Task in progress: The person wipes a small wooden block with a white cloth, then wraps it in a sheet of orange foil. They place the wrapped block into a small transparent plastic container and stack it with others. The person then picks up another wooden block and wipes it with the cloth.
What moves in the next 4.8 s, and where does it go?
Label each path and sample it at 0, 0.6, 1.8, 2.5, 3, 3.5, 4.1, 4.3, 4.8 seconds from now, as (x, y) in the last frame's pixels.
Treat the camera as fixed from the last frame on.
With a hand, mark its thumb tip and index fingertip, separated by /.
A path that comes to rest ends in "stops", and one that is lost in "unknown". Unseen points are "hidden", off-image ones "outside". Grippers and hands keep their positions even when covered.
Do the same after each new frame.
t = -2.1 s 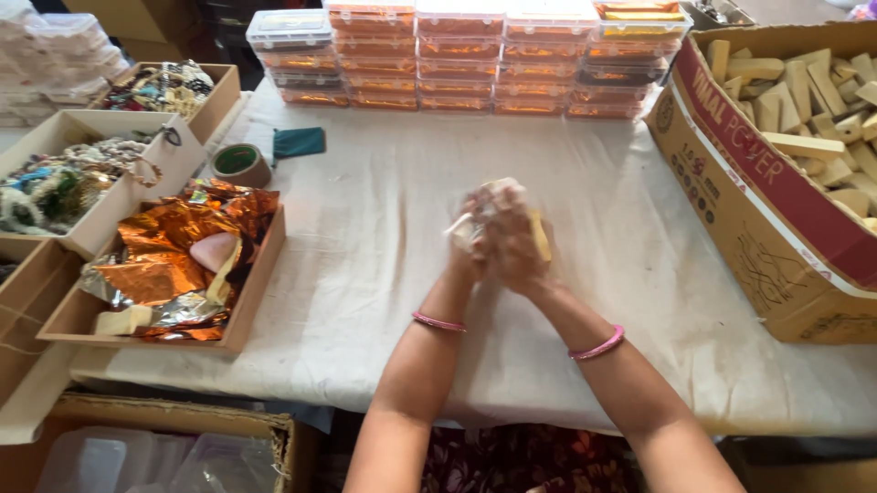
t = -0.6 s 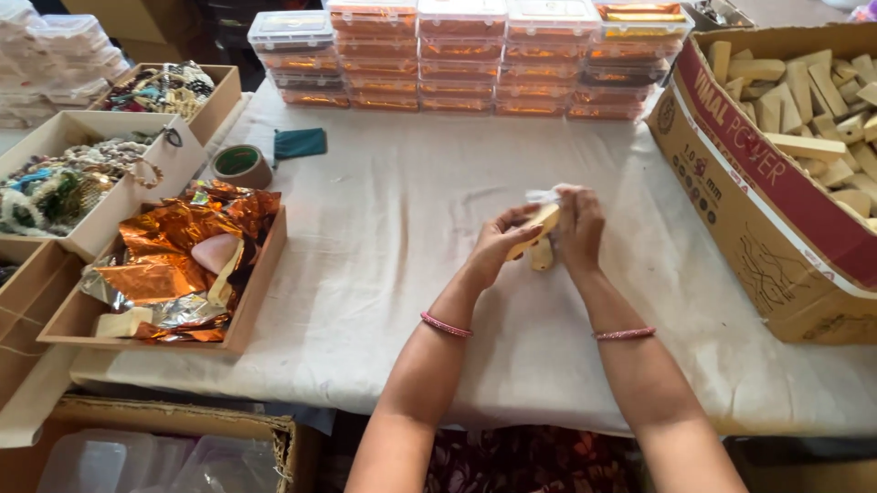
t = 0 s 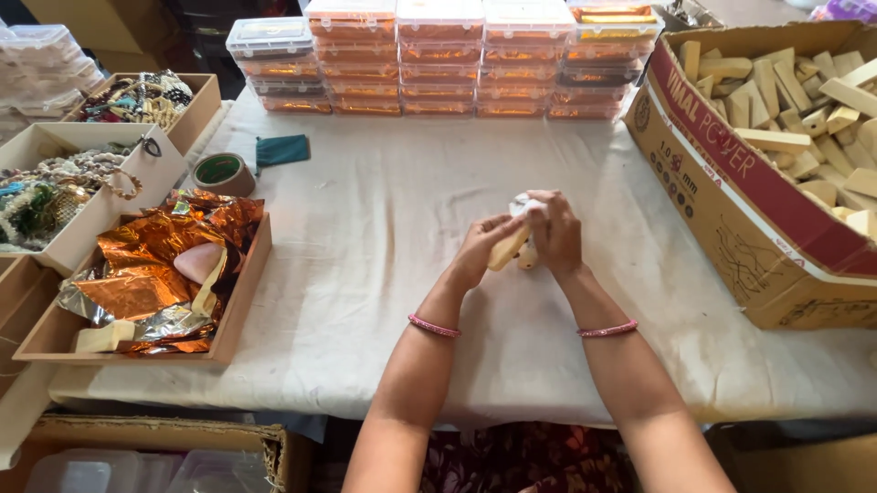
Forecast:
white cloth: (526, 207) (512, 226) (488, 223) (544, 211) (535, 208) (547, 226) (496, 225) (502, 220) (515, 217)
small wooden block: (508, 246) (486, 223) (474, 203) (522, 226) (501, 234) (497, 220) (486, 228) (483, 230) (492, 227)
small wooden block: (528, 253) (528, 253) (528, 253) (528, 253) (519, 242) (513, 233) (492, 237) stops
left hand: (513, 217)/(525, 219) (478, 204)/(485, 202) (462, 200)/(488, 188) (528, 223)/(509, 188) (490, 208)/(500, 189) (508, 252)/(473, 199) (500, 252)/(477, 193) (500, 251)/(462, 184) (502, 251)/(475, 185)
right hand: (529, 208)/(529, 194) (503, 231)/(509, 210) (473, 244)/(467, 216) (553, 211)/(554, 185) (492, 236)/(489, 199) (544, 228)/(551, 206) (497, 236)/(494, 215) (502, 230)/(495, 211) (508, 228)/(507, 203)

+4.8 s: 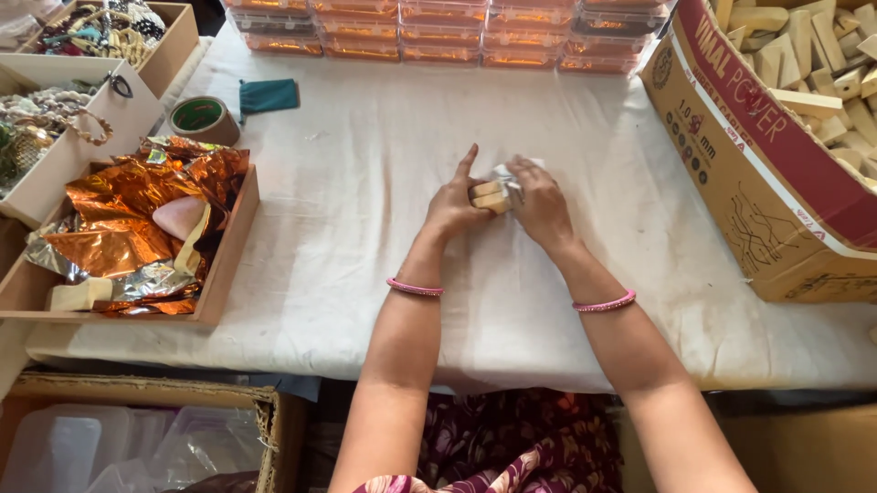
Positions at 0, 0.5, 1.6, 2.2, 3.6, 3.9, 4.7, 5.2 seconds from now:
white cloth: (511, 179) (524, 179) (505, 182) (496, 188) (532, 177) (498, 185) (532, 171) (513, 182)
small wooden block: (486, 189) (502, 182) (491, 178) (516, 173) (497, 187) stops
left hand: (496, 215)/(470, 142) (498, 210)/(491, 182) (488, 204)/(478, 190) (474, 192)/(469, 155) (500, 217)/(474, 141) (493, 215)/(474, 141) (498, 208)/(486, 139) (496, 193)/(494, 181)
right hand: (504, 191)/(504, 164) (520, 188)/(520, 171) (504, 197)/(499, 184) (486, 210)/(482, 194) (520, 188)/(515, 171) (497, 196)/(492, 182) (513, 188)/(512, 169) (512, 188)/(504, 170)

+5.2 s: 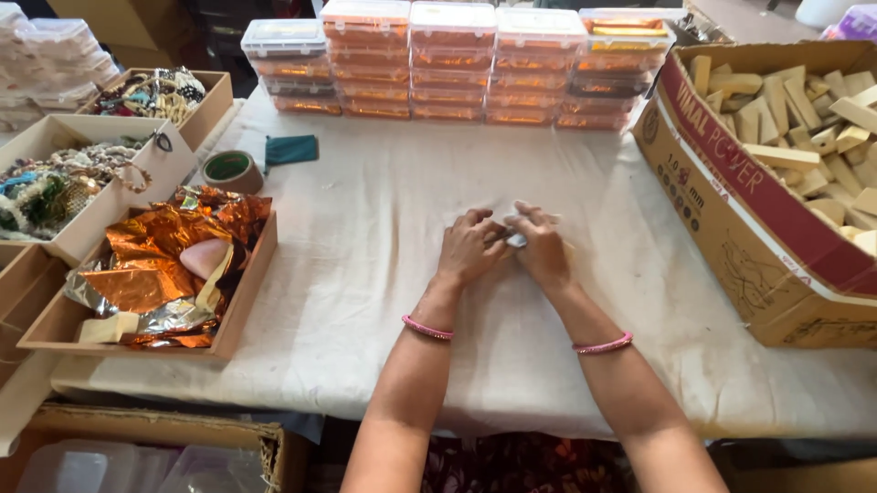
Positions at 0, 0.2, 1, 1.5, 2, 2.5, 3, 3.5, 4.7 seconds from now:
white cloth: (518, 229) (521, 221) (543, 229) (533, 228) (521, 202) (527, 198) (534, 187) (537, 203) (523, 215)
small wooden block: (503, 229) (504, 227) (507, 221) (499, 217) (500, 212) (510, 225) (504, 217) (516, 233) (510, 211)
left hand: (503, 239)/(500, 228) (496, 236)/(495, 221) (506, 235)/(490, 234) (485, 229)/(477, 213) (501, 207)/(491, 203) (503, 222)/(509, 201) (490, 213)/(507, 197) (523, 223)/(522, 208) (495, 206)/(503, 198)
right hand: (518, 235)/(510, 218) (515, 234)/(515, 216) (540, 219)/(544, 214) (533, 225)/(532, 214) (525, 225)/(516, 194) (520, 219)/(514, 207) (522, 219)/(525, 189) (548, 196)/(547, 187) (516, 209)/(531, 192)

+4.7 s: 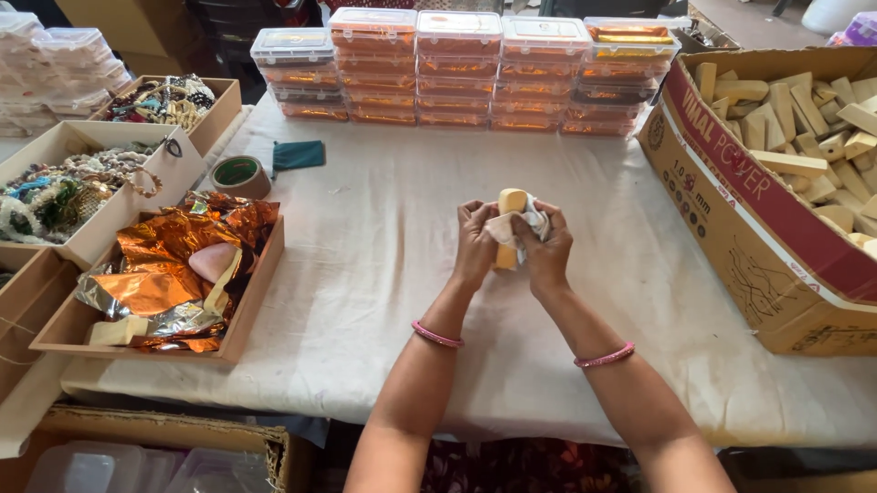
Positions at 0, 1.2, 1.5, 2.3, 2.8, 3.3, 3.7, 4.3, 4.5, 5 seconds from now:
white cloth: (523, 223) (577, 217) (539, 251) (547, 215) (553, 232) (548, 224) (540, 226) (523, 234) (542, 231) (537, 231)
small wooden block: (511, 219) (524, 226) (474, 213) (524, 243) (513, 249) (512, 248) (512, 249) (510, 248) (509, 247) (524, 247)
small wooden block: (506, 257) (506, 257) (531, 257) (522, 267) (520, 263) (520, 260) (520, 262) (518, 260) (517, 259) (527, 261)
left hand: (496, 214)/(504, 206) (507, 227)/(512, 211) (459, 208)/(474, 215) (521, 238)/(528, 232) (517, 281)/(497, 200) (517, 279)/(493, 198) (517, 280)/(494, 200) (508, 263)/(496, 200) (518, 276)/(494, 199) (533, 272)/(522, 211)
right hand: (517, 217)/(532, 200) (566, 210)/(573, 202) (523, 255)/(536, 231) (535, 224)/(539, 204) (528, 236)/(532, 229) (541, 232)/(535, 217) (531, 238)/(528, 220) (503, 252)/(500, 233) (529, 233)/(534, 223) (531, 231)/(533, 221)

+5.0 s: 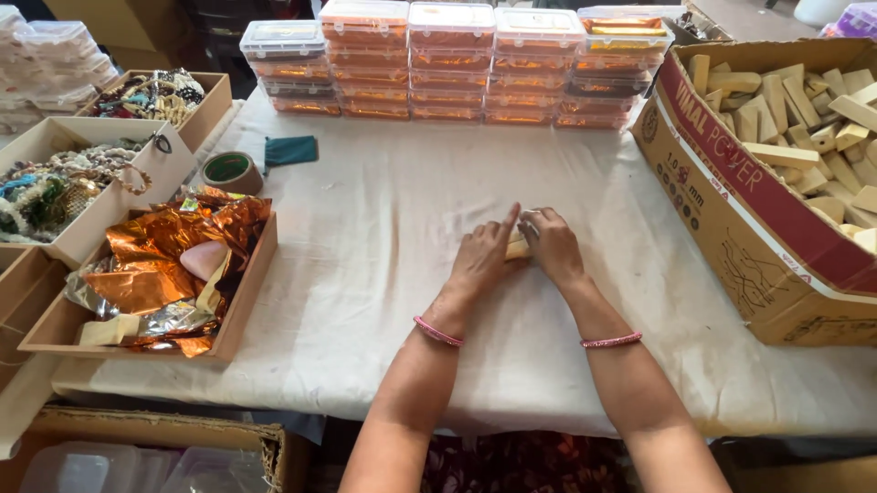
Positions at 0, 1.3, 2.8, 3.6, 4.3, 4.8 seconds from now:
white cloth: (529, 222) (554, 198) (500, 209) (514, 215) (502, 240) (478, 229)
small wooden block: (517, 237) hidden (474, 209) (500, 250) (507, 225) (512, 207)
small wooden block: (518, 251) (524, 232) hidden (517, 271) stops
left hand: (525, 262)/(514, 202) (526, 250)/(511, 193) (465, 203)/(488, 197) (496, 218)/(517, 219) (514, 241)/(522, 227) (479, 212)/(499, 207)
right hand: (524, 221)/(525, 212) (540, 206)/(543, 195) (498, 236)/(494, 206) (505, 237)/(506, 208) (504, 244)/(503, 226) (484, 243)/(476, 225)

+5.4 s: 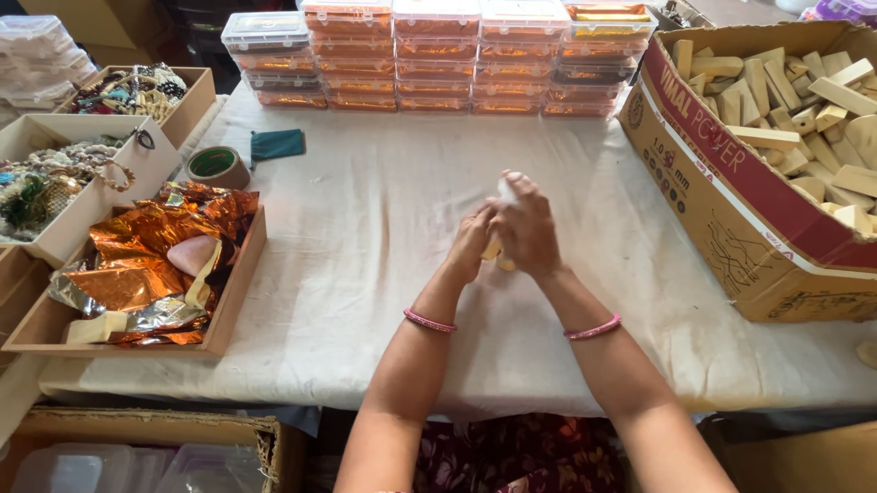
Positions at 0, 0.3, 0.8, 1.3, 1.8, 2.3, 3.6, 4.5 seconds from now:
white cloth: (507, 192) (514, 227) (458, 214) (553, 192) (566, 180) (520, 193) (490, 224) (475, 201)
small wooden block: (493, 241) (470, 212) (464, 219) (458, 227) (458, 227) (458, 227) hidden hidden
small wooden block: (507, 262) (509, 257) (463, 193) (520, 220) (523, 228) (502, 240) (485, 196) (486, 241)
left hand: (493, 209)/(503, 200) (474, 215)/(463, 194) (442, 192)/(463, 182) (510, 211)/(519, 197) (519, 221)/(521, 201) (501, 216)/(515, 212) (464, 199)/(483, 185) (486, 212)/(504, 205)
right hand: (495, 216)/(494, 196) (499, 225)/(521, 203) (463, 238)/(457, 209) (540, 195)/(550, 173) (548, 189)/(550, 169) (510, 208)/(513, 183) (492, 227)/(485, 213) (483, 227)/(477, 211)

